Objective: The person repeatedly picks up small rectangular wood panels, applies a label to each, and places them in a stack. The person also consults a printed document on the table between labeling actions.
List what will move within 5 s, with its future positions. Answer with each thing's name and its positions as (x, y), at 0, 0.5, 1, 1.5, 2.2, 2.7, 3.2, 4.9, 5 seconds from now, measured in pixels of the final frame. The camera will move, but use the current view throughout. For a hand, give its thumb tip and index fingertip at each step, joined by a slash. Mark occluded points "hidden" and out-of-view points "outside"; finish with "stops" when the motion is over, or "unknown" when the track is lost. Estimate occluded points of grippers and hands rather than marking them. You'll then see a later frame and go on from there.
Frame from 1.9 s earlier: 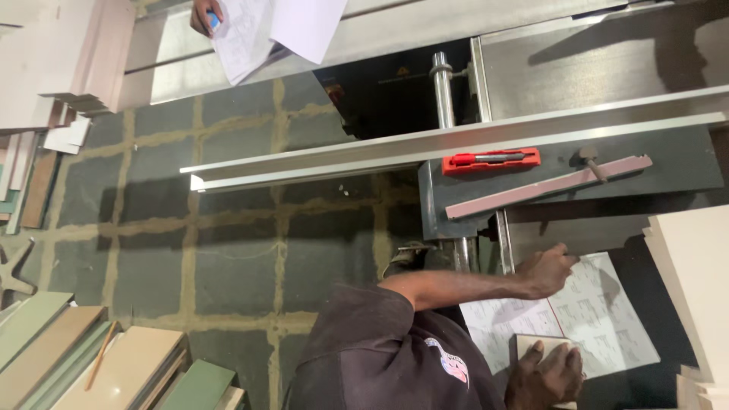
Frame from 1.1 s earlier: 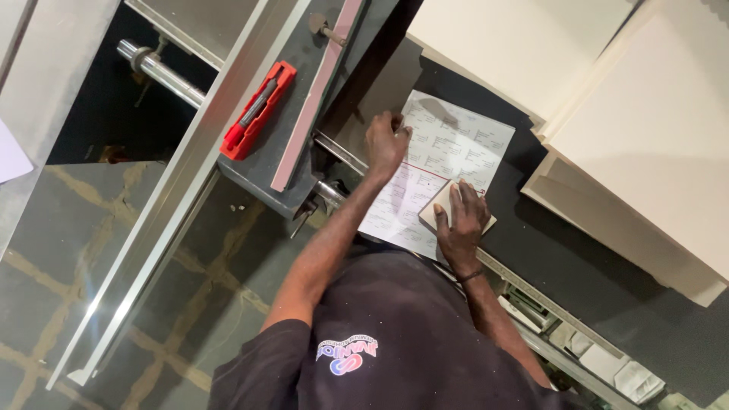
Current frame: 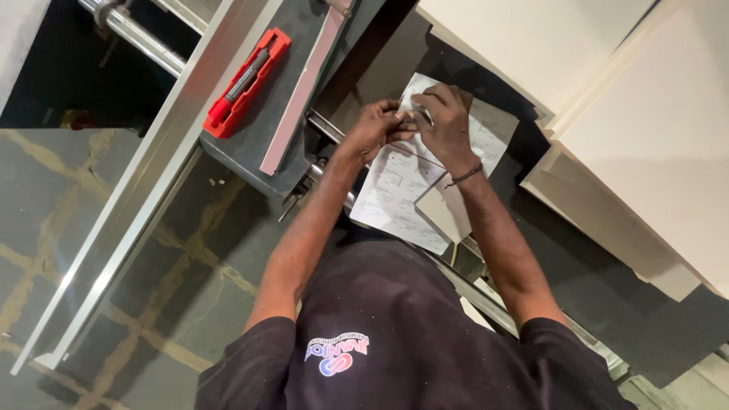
printed label sheet with red line: (433, 165) (434, 164) (438, 161) (439, 157) (437, 156) (439, 158) (422, 151) stops
small white sticker label: hidden hidden hidden hidden (428, 89) (425, 86) (521, 23) outside outside
left hand: (404, 110)/(409, 106) (411, 106)/(416, 103) (424, 100)/(429, 96) (426, 96)/(435, 92) (420, 101)/(429, 91) (410, 107)/(412, 92) (399, 70)/(385, 47) (436, 18)/outside (437, 18)/outside
right hand: (416, 112)/(415, 100) (413, 114)/(419, 104) (436, 98)/(435, 94) (439, 102)/(438, 93) (439, 90)/(437, 86) (429, 86)/(433, 87) (554, 4)/(541, 8) outside outside

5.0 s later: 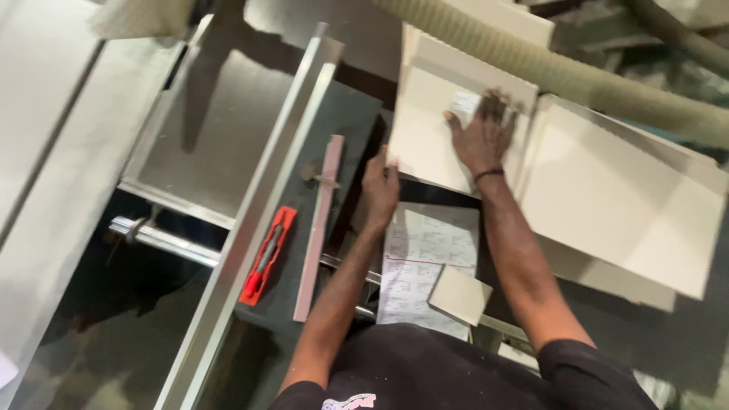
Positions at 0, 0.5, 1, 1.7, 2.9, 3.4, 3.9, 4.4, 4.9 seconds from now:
beige rectangular wood panel: (462, 114) (420, 117) (427, 121) (474, 128) (486, 187) stops
left hand: (394, 160)/(385, 143) (405, 124)/(395, 111) (403, 121)/(397, 103) (401, 139)/(391, 137) (394, 229)/(384, 221) (386, 231)/(373, 224) (398, 241)/(394, 237) (400, 246)/(399, 233) (404, 245)/(403, 237)

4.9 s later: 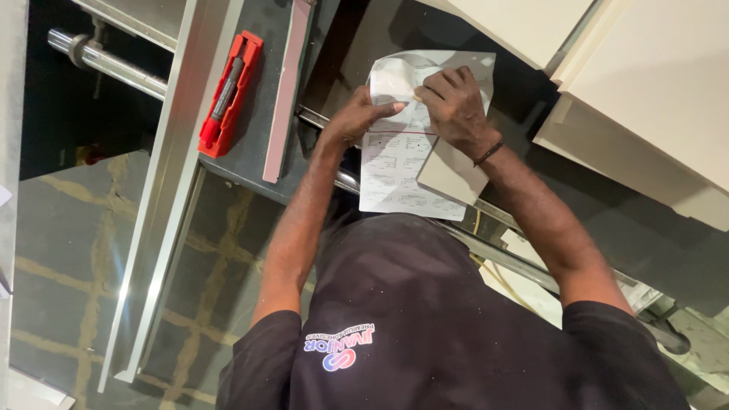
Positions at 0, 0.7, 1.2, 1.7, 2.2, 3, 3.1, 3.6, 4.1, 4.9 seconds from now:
printed label sheet with red line: (421, 133) (420, 131) (418, 129) (424, 131) (430, 139) (431, 149) stops
beige rectangular wood panel: (524, 23) (524, 23) (524, 23) (524, 23) (524, 23) (524, 23) (524, 23) (524, 23) (524, 23) outside
small white sticker label: hidden hidden (422, 86) (478, 88) outside outside outside outside outside outside
left hand: (401, 108)/(404, 99) (406, 106)/(411, 99) (408, 104)/(412, 96) (400, 83)/(399, 79) (481, 107)/(488, 66) (529, 105)/(551, 57) (534, 105)/(551, 54) (542, 101)/(558, 56) outside (376, 32)/(364, 27)
right hand: (426, 99)/(421, 90) (425, 98)/(428, 88) (436, 85)/(436, 84) (495, 100)/(493, 98) outside outside (725, 61)/outside (674, 60)/outside (554, 116)/(571, 79) (496, 143)/(512, 132)

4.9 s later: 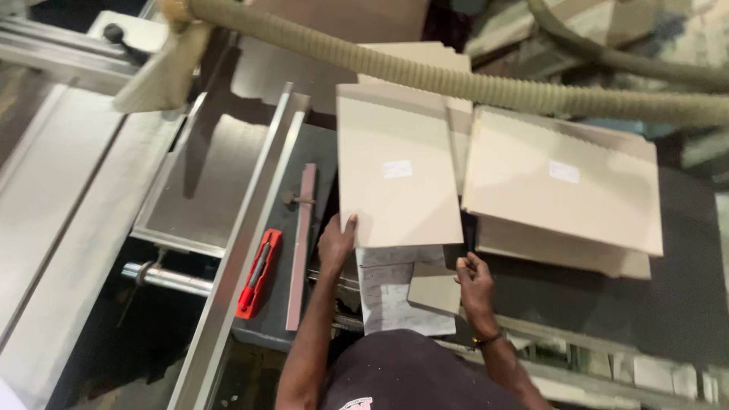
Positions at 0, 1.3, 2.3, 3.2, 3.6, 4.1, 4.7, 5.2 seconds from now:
printed label sheet with red line: (399, 285) (399, 285) (399, 285) (403, 263) (403, 262) (402, 261) (405, 265) (406, 266)
beige rectangular wood panel: (398, 166) (480, 276) (662, 334) (651, 323) stops
small white sticker label: (396, 169) (479, 305) (659, 338) (654, 330) stops
left hand: (354, 214)/(345, 215) (404, 327)/(394, 290) (474, 336)/(473, 322) (369, 243)/(356, 239) (369, 247)/(354, 240) (403, 243)/(390, 225) (403, 246)/(400, 223) (404, 247)/(398, 223)
right hand: (460, 263)/(468, 255) (493, 392)/(495, 364) (638, 389)/(640, 390) (429, 232)/(443, 228) (435, 224)/(444, 222) (437, 225)/(439, 213) stops

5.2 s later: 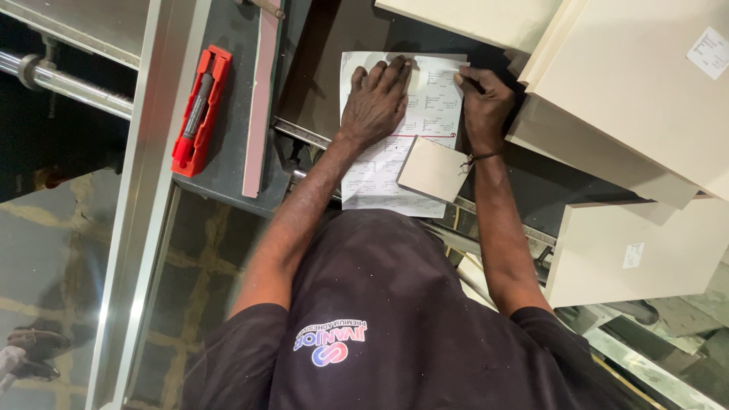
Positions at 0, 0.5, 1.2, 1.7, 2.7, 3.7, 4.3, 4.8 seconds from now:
beige rectangular wood panel: (473, 20) (473, 20) (473, 20) (473, 20) (473, 20) (473, 20) (473, 20) outside
small white sticker label: (443, 80) (444, 80) (426, 117) (427, 174) outside outside stops
left hand: (405, 100)/(406, 63) (405, 101)/(405, 64) (399, 100)/(405, 60) outside outside outside outside outside
right hand: (459, 77)/(462, 70) (459, 78)/(464, 75) (442, 128)/(442, 127) (443, 182)/(449, 177) outside outside outside (436, 11)/outside

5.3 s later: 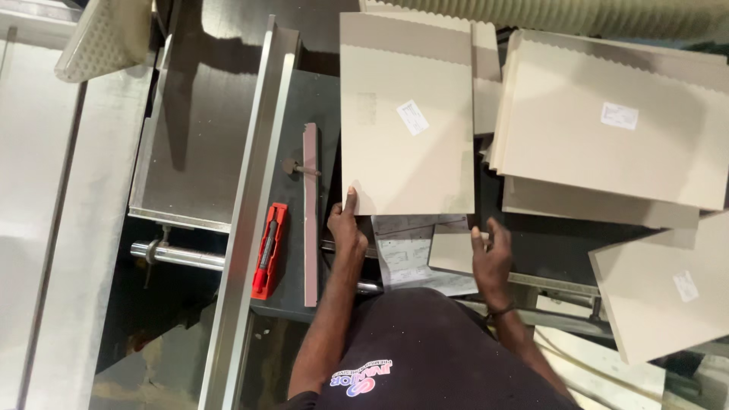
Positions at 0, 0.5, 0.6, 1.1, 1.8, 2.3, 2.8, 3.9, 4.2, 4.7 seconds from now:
printed label sheet with red line: (412, 248) (412, 248) (412, 248) (412, 248) (412, 248) (412, 248) (425, 228) stops
beige rectangular wood panel: (408, 115) (406, 162) (405, 182) (608, 271) (707, 303) (683, 289) stops
small white sticker label: (412, 117) (406, 156) (403, 180) (595, 286) (703, 311) (706, 292) (706, 292) (706, 292) (706, 292) hidden
left hand: (350, 189)/(353, 201) (351, 250)/(348, 241) (348, 280)/(344, 268) (446, 301)/(443, 277) (608, 279)/(599, 261) (485, 259)/(486, 244) (393, 223)/(371, 205) (378, 206)/(372, 208) (381, 211)/(378, 208) (377, 221)/(378, 212)
right hand: (473, 231)/(489, 220) (454, 211)/(451, 186) (453, 238)/(454, 202) (549, 363)/(554, 335) (662, 363)/(674, 360) (544, 289)/(549, 280) (456, 279)/(452, 230) (455, 273)/(457, 229) (423, 226)/(418, 212) (382, 215)/(385, 207)

